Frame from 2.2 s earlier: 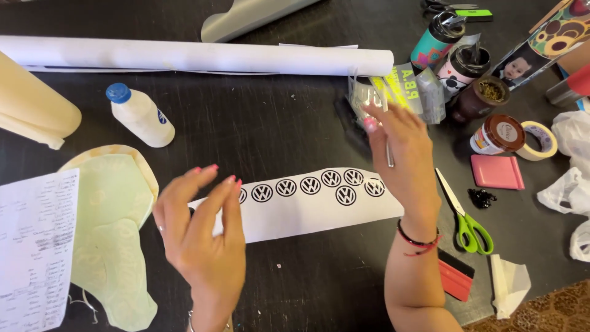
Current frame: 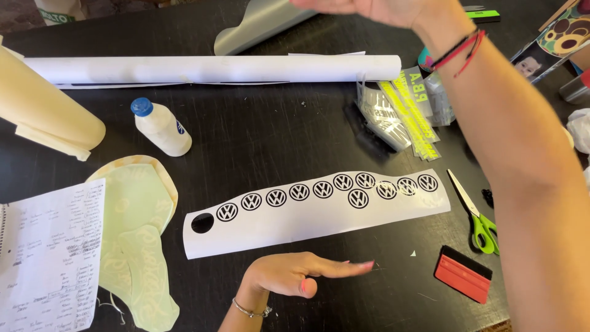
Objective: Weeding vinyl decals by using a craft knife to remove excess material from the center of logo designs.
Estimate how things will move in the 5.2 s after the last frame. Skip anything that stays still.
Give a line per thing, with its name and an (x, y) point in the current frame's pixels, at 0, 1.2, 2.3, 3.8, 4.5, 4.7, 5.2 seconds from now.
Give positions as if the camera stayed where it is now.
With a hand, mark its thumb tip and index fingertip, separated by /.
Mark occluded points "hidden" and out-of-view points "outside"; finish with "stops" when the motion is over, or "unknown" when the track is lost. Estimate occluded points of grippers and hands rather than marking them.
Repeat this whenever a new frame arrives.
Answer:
silver craft knife: hidden (282, 253) (271, 262) (288, 254) (280, 264) (284, 260) (279, 259)
left hand: (310, 288)/(366, 269) (293, 216)/(300, 237) (272, 267)/(265, 255) (285, 213)/(301, 236) (285, 221)/(293, 247) (288, 232)/(302, 241) (277, 230)/(285, 242)
right hand: (302, 4)/(295, 8) (277, 254)/(263, 248) (266, 267)/(256, 260) (278, 261)/(270, 249) (270, 267)/(263, 258) stops

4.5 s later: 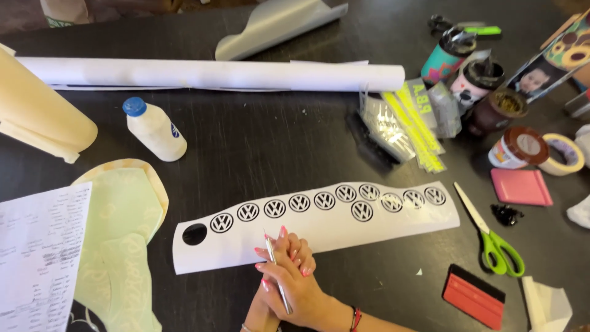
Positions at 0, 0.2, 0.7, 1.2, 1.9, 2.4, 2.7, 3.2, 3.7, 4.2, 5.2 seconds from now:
silver craft knife: (278, 275) (282, 271) (277, 269) (280, 267) (281, 267) (309, 244) (293, 261) (300, 252) (287, 271) (292, 262) (308, 239)
left hand: (285, 228)/(292, 258) (288, 241)/(302, 252) (276, 237)/(284, 251) (285, 225)/(296, 251) (281, 225)/(289, 253) (293, 225)/(307, 224) (278, 225)/(296, 246) (298, 232)/(309, 243) (281, 229)/(292, 257) (283, 227)/(320, 244) (270, 225)/(303, 209)
right hand: (267, 278)/(260, 267) (270, 274)/(263, 261) (268, 273)/(260, 263) (269, 271)/(265, 260) (270, 272)/(263, 260) (289, 248)/(292, 227) (279, 267)/(275, 252) (286, 257)/(282, 236) (277, 272)/(266, 263) (282, 266)/(272, 248) (289, 247)/(289, 226)

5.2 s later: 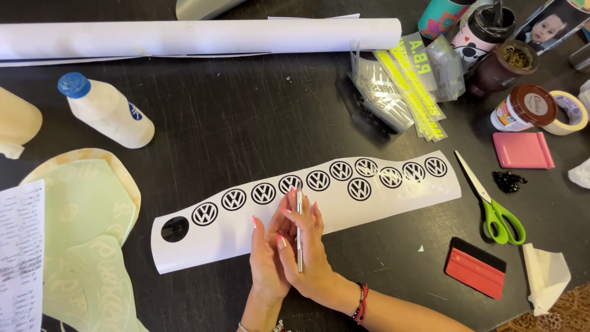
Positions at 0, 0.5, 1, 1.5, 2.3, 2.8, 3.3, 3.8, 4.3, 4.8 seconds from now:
silver craft knife: (300, 231) (299, 230) (298, 230) (297, 229) (297, 229) (302, 235) (295, 240) (294, 236) (291, 240) (297, 237)
left hand: (256, 218)/(293, 195) (258, 217)/(294, 195) (265, 216)/(297, 195) (282, 214)/(297, 194) (282, 213)/(299, 194) (291, 219)/(289, 193) (282, 216)/(291, 213) (287, 220)/(290, 211) (282, 213)/(296, 213) (283, 216)/(292, 208)

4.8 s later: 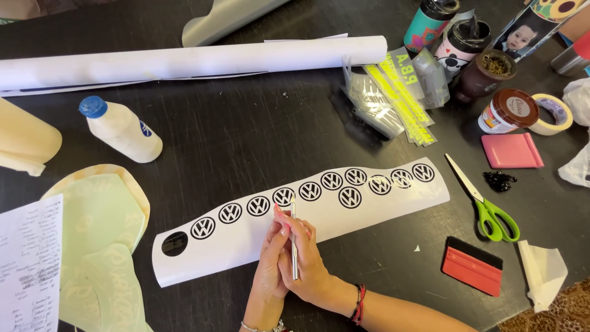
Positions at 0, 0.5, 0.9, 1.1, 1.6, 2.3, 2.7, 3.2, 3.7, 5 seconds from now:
left hand: (281, 221)/(290, 213) (290, 228)/(290, 215) (292, 225)/(292, 213) (293, 230)/(295, 210) (268, 227)/(271, 193) (268, 226)/(260, 191) (267, 226)/(254, 191) (266, 225)/(247, 192) (269, 229)/(243, 198) (280, 229)/(251, 207)
right hand: (284, 245)/(279, 219) (283, 245)/(278, 216) (282, 243)/(284, 211) (286, 249)/(285, 213) (278, 240)/(294, 199) (280, 234)/(289, 197) (280, 234)/(289, 197) (280, 233)/(288, 198) (281, 242)/(289, 201) (288, 232)/(290, 204)

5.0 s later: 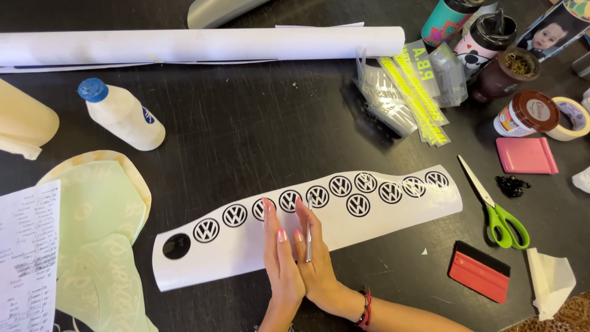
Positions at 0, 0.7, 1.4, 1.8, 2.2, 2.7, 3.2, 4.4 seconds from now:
silver craft knife: (309, 236) (309, 235) (315, 249) (314, 243) (319, 247) (316, 242) (313, 251) (312, 232)
left hand: (289, 232)/(261, 208) (286, 233)/(256, 219) (294, 235)/(272, 236) (300, 233)/(275, 242) (302, 225)/(286, 241) (296, 241)/(275, 222) (291, 237)/(273, 228) (294, 234)/(266, 217)
right hand: (297, 235)/(298, 204) (295, 234)/(300, 201) (304, 243)/(297, 211) (302, 242)/(301, 206) (308, 246)/(305, 210) (304, 239)/(304, 201) (299, 246)/(296, 212) (299, 227)/(297, 198)

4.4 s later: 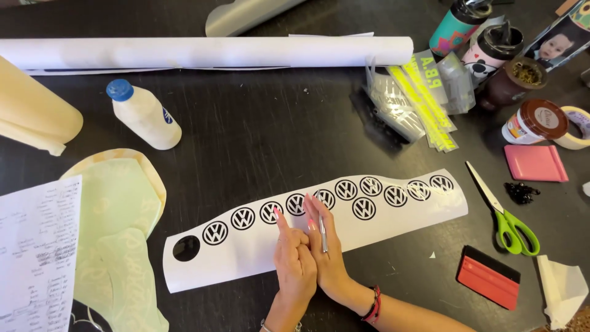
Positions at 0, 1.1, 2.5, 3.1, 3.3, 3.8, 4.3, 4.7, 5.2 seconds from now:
silver craft knife: (323, 231) (327, 244) (325, 243) (322, 237) (316, 228) (318, 229) (319, 233) stops
left hand: (304, 233)/(278, 214) (303, 239)/(282, 209) (308, 236)/(312, 215) (308, 233)/(309, 212) (301, 223)/(302, 201) (301, 244)/(302, 224) (303, 243)/(305, 223) (304, 240)/(306, 221) (305, 238)/(307, 219)
right hand: (311, 225)/(309, 197) (316, 235)/(314, 205) (313, 239)/(309, 210) (307, 222)/(304, 201) (305, 221)/(301, 200) (307, 222)/(302, 201) stops

